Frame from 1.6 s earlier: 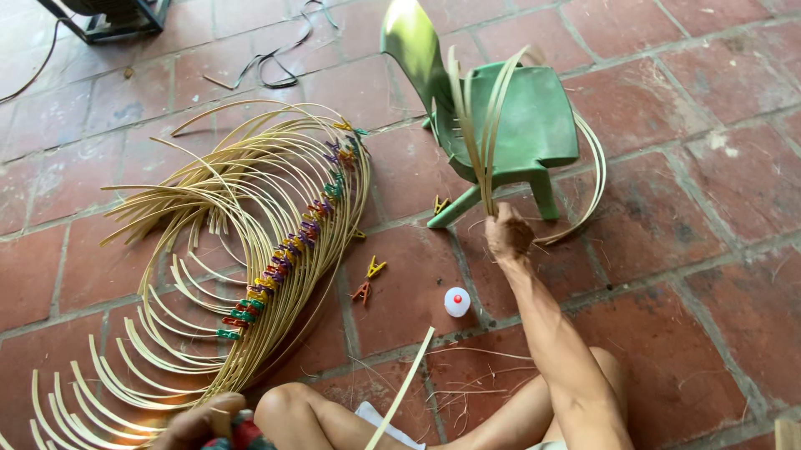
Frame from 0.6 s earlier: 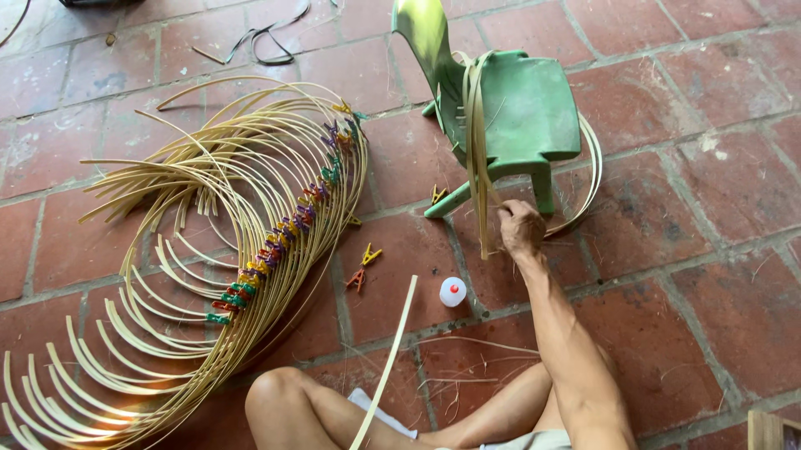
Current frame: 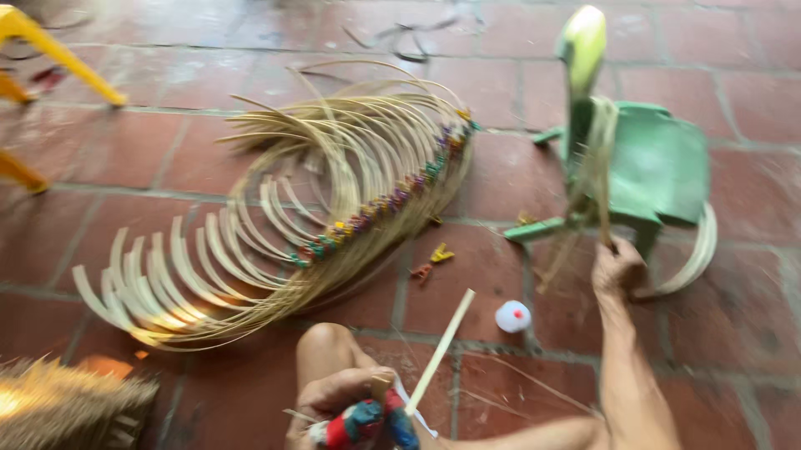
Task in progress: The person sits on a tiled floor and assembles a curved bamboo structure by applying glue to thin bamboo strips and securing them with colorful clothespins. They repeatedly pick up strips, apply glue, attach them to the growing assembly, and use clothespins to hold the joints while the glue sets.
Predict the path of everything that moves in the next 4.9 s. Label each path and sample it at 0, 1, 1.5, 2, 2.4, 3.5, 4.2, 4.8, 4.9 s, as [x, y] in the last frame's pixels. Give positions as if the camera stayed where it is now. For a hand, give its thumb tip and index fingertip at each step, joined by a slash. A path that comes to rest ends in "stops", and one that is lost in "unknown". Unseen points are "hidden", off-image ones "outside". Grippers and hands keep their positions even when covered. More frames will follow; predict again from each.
bundle of loose bamboo strips: [596, 169] [585, 200] stops
curved bamboo strip: [436, 360] [435, 388] [495, 346] [460, 371] [449, 366] [452, 378] [428, 385] [423, 370] [425, 367]
curved bamboo strip: [707, 250] [707, 250] [733, 244] [720, 144] [649, 167] [752, 153] [618, 245] [450, 243] [451, 239]
curved bamboo strip: [700, 247] [700, 247] [724, 247] [699, 170] [633, 180] [633, 180] hidden hidden hidden
left hand: [367, 419]/[382, 386] [356, 421]/[374, 394] [636, 442]/[649, 415] [417, 423]/[433, 396] [420, 446]/[435, 423] outside/[442, 418] outside/[430, 426] [412, 421]/[415, 386] [414, 421]/[418, 387]
right hand: [598, 241]/[605, 237] [626, 307]/[617, 315] [666, 290]/[676, 290] [628, 283]/[634, 277] [606, 277]/[608, 274] [673, 249]/[676, 243] [545, 324]/[554, 306] [452, 319]/[448, 311] [452, 321]/[448, 312]

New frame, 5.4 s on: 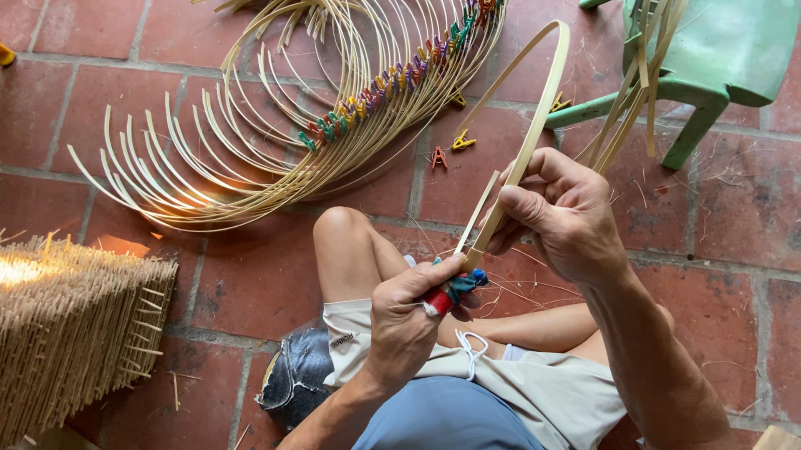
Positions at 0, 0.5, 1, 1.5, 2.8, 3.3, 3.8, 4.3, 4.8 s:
curved bamboo strip: [466, 235] [485, 251] [488, 269] [482, 260] [456, 260] [450, 260] [450, 261] [456, 253] [466, 247]
curved bamboo strip: [563, 44] [559, 67] [541, 103] [516, 117] [526, 117] [534, 117] [537, 121] [536, 114] [524, 104]
white glue bottle with red cap: [541, 209] [541, 209] [541, 209] [541, 209] [632, 308] [650, 318] [654, 323] [627, 299] [606, 271]
left hand: [452, 287]/[463, 258] [472, 300]/[485, 272] [476, 360]/[491, 310] [496, 337]/[499, 289] [515, 330]/[516, 275] [519, 328]/[523, 276] [525, 330]/[531, 279] [522, 323]/[527, 272] [506, 314]/[503, 264]
right hand: [508, 189]/[502, 179] [492, 275]/[500, 188] [495, 342]/[494, 239] [570, 237]/[590, 218] [615, 338]/[632, 274] [653, 348]/[642, 288] [663, 368]/[642, 298] [624, 338]/[640, 272] [592, 313]/[614, 252]

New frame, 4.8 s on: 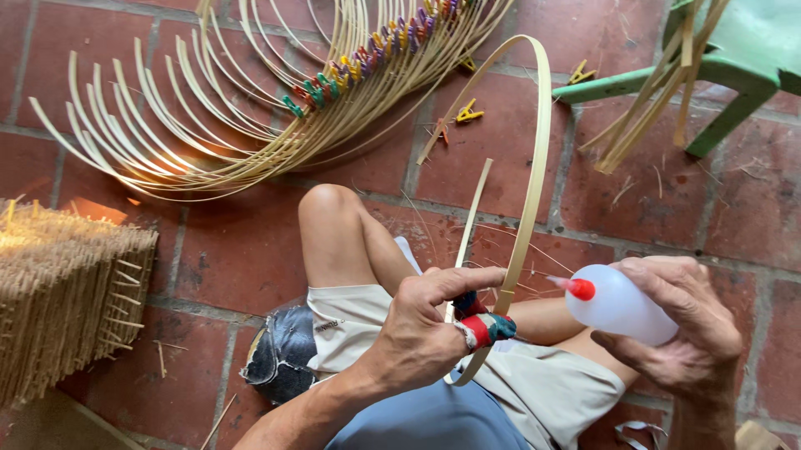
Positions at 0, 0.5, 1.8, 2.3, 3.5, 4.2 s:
curved bamboo strip: [462, 252] [463, 264] [457, 253] [473, 249] [464, 228] [455, 261]
curved bamboo strip: [544, 90] [583, 114] [569, 96] [519, 82] [469, 76] [507, 87]
white glue bottle with red cap: [619, 304] [674, 357] [676, 289] [581, 218] [585, 212] [585, 212]
orange clothespin: [442, 131] [442, 131] [442, 131] [442, 131] [441, 216] [501, 318]
left hand: [500, 332]/[502, 275] [532, 351]/[541, 292] [518, 339]/[528, 289] [470, 339]/[473, 297] [450, 328]/[446, 288] [468, 339]/[474, 296]
right hand: [594, 330]/[628, 269] [645, 382]/[669, 308] [652, 311]/[702, 253] [562, 231]/[595, 222] [440, 220]/[445, 212] [529, 338]/[515, 299]

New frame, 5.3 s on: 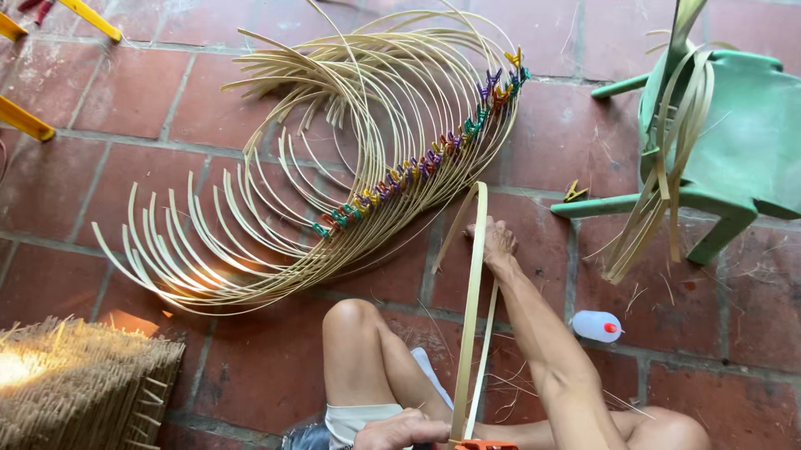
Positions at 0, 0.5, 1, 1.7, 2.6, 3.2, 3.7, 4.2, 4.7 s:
curved bamboo strip: [482, 369] [482, 391] [464, 428] [460, 393] [128, 247] [239, 270] [251, 264] hidden hidden
curved bamboo strip: [479, 238] [509, 273] [538, 290] [547, 301] [84, 241] [313, 138] [273, 180] stops
orange clothespin: [482, 445] outside outside outside [315, 302] [295, 251] hidden hidden hidden
yellow clothespin: [472, 231] [480, 234] [649, 369] outside [327, 298] [299, 243] [311, 240] stops
curved bamboo strip: hidden hidden hidden hidden hidden hidden hidden [630, 112] [289, 363]
curved bamboo strip: hidden hidden hidden hidden hidden hidden hidden outside [407, 306]
left hand: [436, 449]/[447, 431] outside/[470, 427] outside outside [89, 176]/[85, 167] [290, 250]/[296, 244] [280, 273]/[280, 265] [445, 225]/[467, 228] outside
right hand: [469, 224]/[479, 223] [472, 233]/[479, 227] [648, 380]/[642, 328] outside [524, 400]/[528, 387] [637, 337]/[635, 333] [656, 179]/[661, 178] [681, 317]/[696, 314] [517, 416]/[523, 403]

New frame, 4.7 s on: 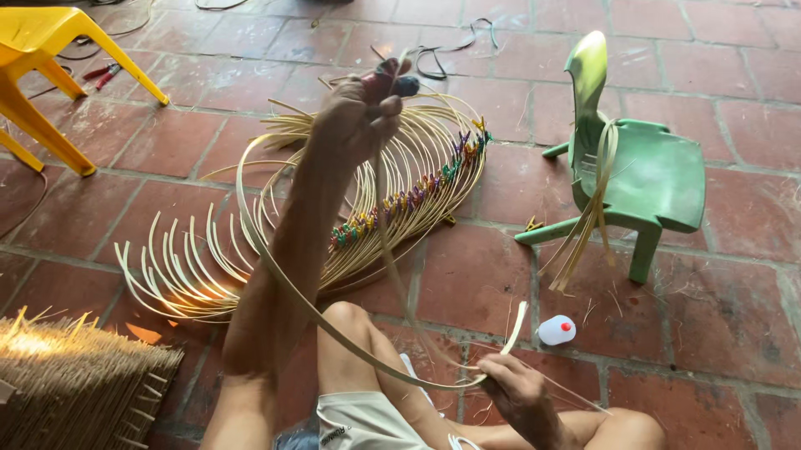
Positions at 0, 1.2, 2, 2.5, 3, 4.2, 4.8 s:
white glue bottle with red cap: [557, 330] [557, 330] [557, 330] [557, 330] [557, 330] [556, 334] [585, 416]
curved bamboo strip: [300, 306] [458, 312] [451, 327] [446, 338] [460, 349] [458, 347] [448, 351]
curved bamboo strip: [390, 269] [510, 225] [502, 231] [516, 234] [480, 241] [490, 228] [499, 239]
left hand: [380, 71]/[403, 62] [429, 366]/[435, 343] [437, 375]/[442, 352] [440, 380]/[448, 357] [465, 423]/[467, 376] [478, 434]/[476, 390] [482, 435]/[487, 382]
right hand: [478, 377]/[481, 363] [465, 320]/[457, 321] [465, 337]/[464, 331] [464, 362]/[468, 339] [476, 393]/[476, 365] [543, 333]/[572, 322] outside/[596, 389]

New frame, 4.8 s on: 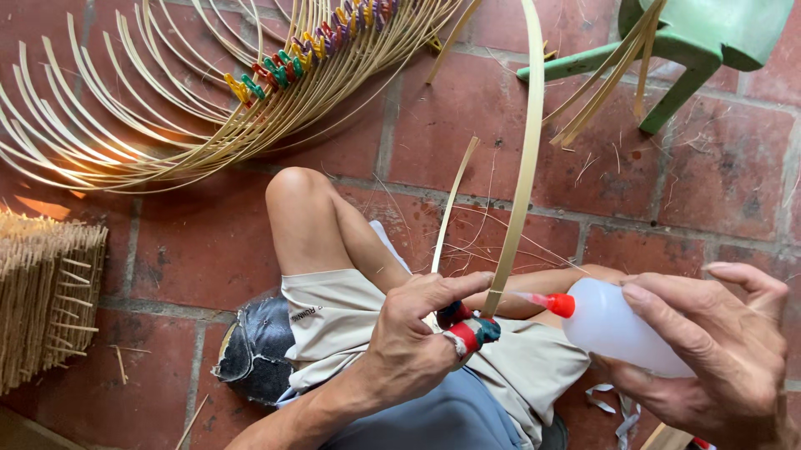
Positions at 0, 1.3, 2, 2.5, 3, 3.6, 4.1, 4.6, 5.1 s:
white glue bottle with red cap: [622, 325] [632, 321] [530, 215] [536, 211] stops
dark yellow clothespin: [547, 53] [547, 53] [547, 53] [547, 53] [498, 53] [510, 265] [503, 269] [420, 265] hidden
curved bamboo strip: [442, 238] [430, 230] [459, 206] [459, 208] [472, 181] [504, 171] [471, 220] [462, 211] [486, 170]
curved bamboo strip: [536, 69] [545, 51] [486, 23] [417, 66] [424, 49] [513, 27] [504, 23] [413, 40] [391, 23]
left hand: [481, 334]/[492, 275] [486, 330]/[485, 267] [434, 304]/[436, 270] [366, 294]/[379, 266] [381, 268]/[394, 241] [471, 298]/[475, 254] [468, 297]/[469, 254] [373, 309]/[386, 280] [356, 215]/[367, 195]
right hand: [607, 349]/[635, 287] [625, 343]/[644, 278] [514, 226]/[554, 207] [525, 62]/[538, 67] [494, 55]/[500, 54] [537, 276]/[535, 243] [519, 281]/[528, 250] [486, 121]/[485, 113] [441, 40]/[442, 33]

